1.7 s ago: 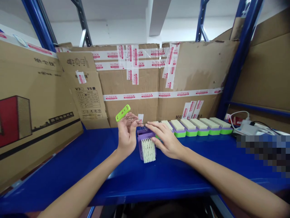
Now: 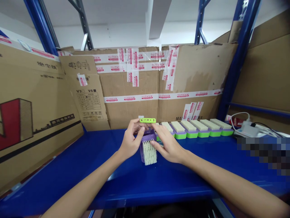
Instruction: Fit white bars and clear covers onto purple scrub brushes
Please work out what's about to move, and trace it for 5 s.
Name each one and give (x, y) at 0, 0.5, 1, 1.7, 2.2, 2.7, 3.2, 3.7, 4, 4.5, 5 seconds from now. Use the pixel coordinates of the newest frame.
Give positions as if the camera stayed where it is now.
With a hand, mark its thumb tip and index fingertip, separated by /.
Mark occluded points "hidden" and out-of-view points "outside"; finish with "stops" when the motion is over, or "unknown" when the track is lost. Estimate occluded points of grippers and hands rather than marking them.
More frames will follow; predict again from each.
green plate with spring: (148, 121) (147, 124) (146, 122) (147, 126) (146, 129) stops
left hand: (144, 128)/(142, 121) (143, 126)/(143, 122) (142, 125)/(140, 119) (143, 127)/(149, 124) (145, 131)/(148, 124) (146, 131)/(147, 125) (147, 132)/(146, 131) (146, 131)/(143, 131) (147, 131)/(143, 132) (147, 133)/(145, 132) (146, 132)/(146, 131)
right hand: (152, 143)/(150, 123) (152, 141)/(149, 123) (153, 139)/(150, 122) (157, 136)/(150, 129) (157, 137)/(149, 133) (158, 138)/(150, 135) (156, 138)/(151, 128) (155, 136)/(151, 127) (155, 135)/(150, 129) (154, 135)/(149, 132) (155, 136)/(150, 129)

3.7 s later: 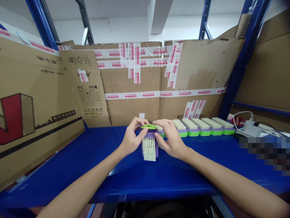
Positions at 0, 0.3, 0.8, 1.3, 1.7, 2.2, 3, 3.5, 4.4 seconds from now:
left hand: (147, 128)/(144, 128) (148, 128)/(144, 129) (148, 130)/(146, 129) (147, 129)/(147, 128) (148, 130)/(147, 129) (150, 132)/(148, 133) (152, 136)/(152, 133) (153, 135)/(148, 138) (151, 133)/(148, 135)
right hand: (156, 133)/(152, 124) (156, 133)/(151, 127) (155, 133)/(150, 129) (156, 133)/(151, 127) (155, 134)/(150, 129) (154, 136)/(150, 133) (158, 131)/(157, 122) (161, 126)/(159, 124) (158, 144)/(154, 144)

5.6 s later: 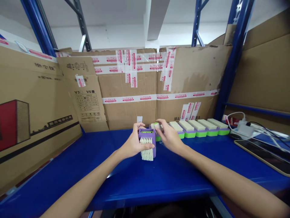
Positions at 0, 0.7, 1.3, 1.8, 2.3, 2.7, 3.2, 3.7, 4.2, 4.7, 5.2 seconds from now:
purple scrub brush: (147, 144) (153, 146) (154, 147) (154, 147) (155, 147) (155, 147) (154, 147) (153, 148) stops
white bar: (158, 126) (158, 125) (153, 128) (153, 129) (154, 128) (153, 129) (152, 129) (150, 128) stops
left hand: (154, 147)/(144, 127) (148, 138)/(152, 131) (148, 134)/(149, 129) (149, 135)/(148, 128) (149, 135)/(148, 129) (149, 135)/(148, 128) (149, 136)/(148, 128) (148, 133)/(148, 125) stops
right hand: (157, 129)/(155, 122) (159, 129)/(157, 122) (155, 131)/(157, 124) (155, 132)/(153, 127) (156, 131)/(152, 125) (155, 132)/(152, 126) (155, 131)/(152, 125) (153, 132)/(149, 122) (153, 134)/(155, 125) (153, 133)/(154, 126) (153, 133)/(153, 127)

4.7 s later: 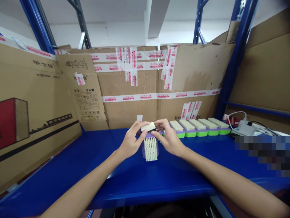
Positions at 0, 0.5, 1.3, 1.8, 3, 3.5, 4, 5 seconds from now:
left hand: (146, 131)/(149, 124) (147, 131)/(149, 124) (147, 131)/(149, 124) (147, 131)/(149, 124) (147, 131)/(149, 125) (148, 132)/(148, 125) (147, 131)/(149, 124) (151, 135)/(146, 135)

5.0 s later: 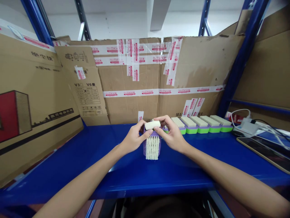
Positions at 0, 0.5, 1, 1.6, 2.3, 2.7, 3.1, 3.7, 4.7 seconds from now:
purple scrub brush: (152, 144) (152, 145) (154, 144) (154, 144) (156, 145) (157, 144) (156, 143) (155, 142) (148, 136)
white bar: (153, 125) (154, 125) (156, 122) (153, 126) (154, 127) (159, 125) stops
left hand: (152, 131)/(147, 131) (153, 130)/(150, 128) (153, 130)/(152, 125) (153, 130)/(151, 126) (155, 132)/(150, 130) (162, 150)/(157, 130) (162, 146)/(156, 133) (164, 146)/(159, 128) (153, 135)/(151, 124)
right hand: (155, 127)/(155, 121) (156, 126)/(156, 123) (158, 123)/(159, 120) (155, 129)/(150, 122) (156, 128)/(148, 124) (155, 126)/(154, 123) (159, 124)/(154, 120) (156, 124)/(156, 122) (157, 125)/(156, 123)

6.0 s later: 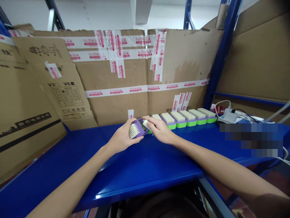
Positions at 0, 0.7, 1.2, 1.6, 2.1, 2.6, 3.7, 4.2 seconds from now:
purple scrub brush: (135, 130) (138, 130) (138, 132) (140, 134) (140, 133) (141, 133) (139, 136) (141, 135)
white bar: (147, 125) (148, 123) (147, 124) (149, 124) (147, 123) (148, 122) (145, 120) (143, 119)
left hand: (142, 137)/(137, 121) (144, 138)/(139, 121) (145, 140)/(140, 121) (148, 144)/(144, 122) (147, 140)/(144, 122) (149, 140)/(145, 121) (146, 136)/(137, 121) (147, 133)/(135, 121)
right hand: (146, 122)/(140, 119) (145, 122)/(141, 118) (145, 124)/(142, 119) (146, 124)/(144, 122) (145, 123)/(142, 121) (146, 121)/(143, 121) (144, 122)/(143, 118) (145, 121)/(144, 114)

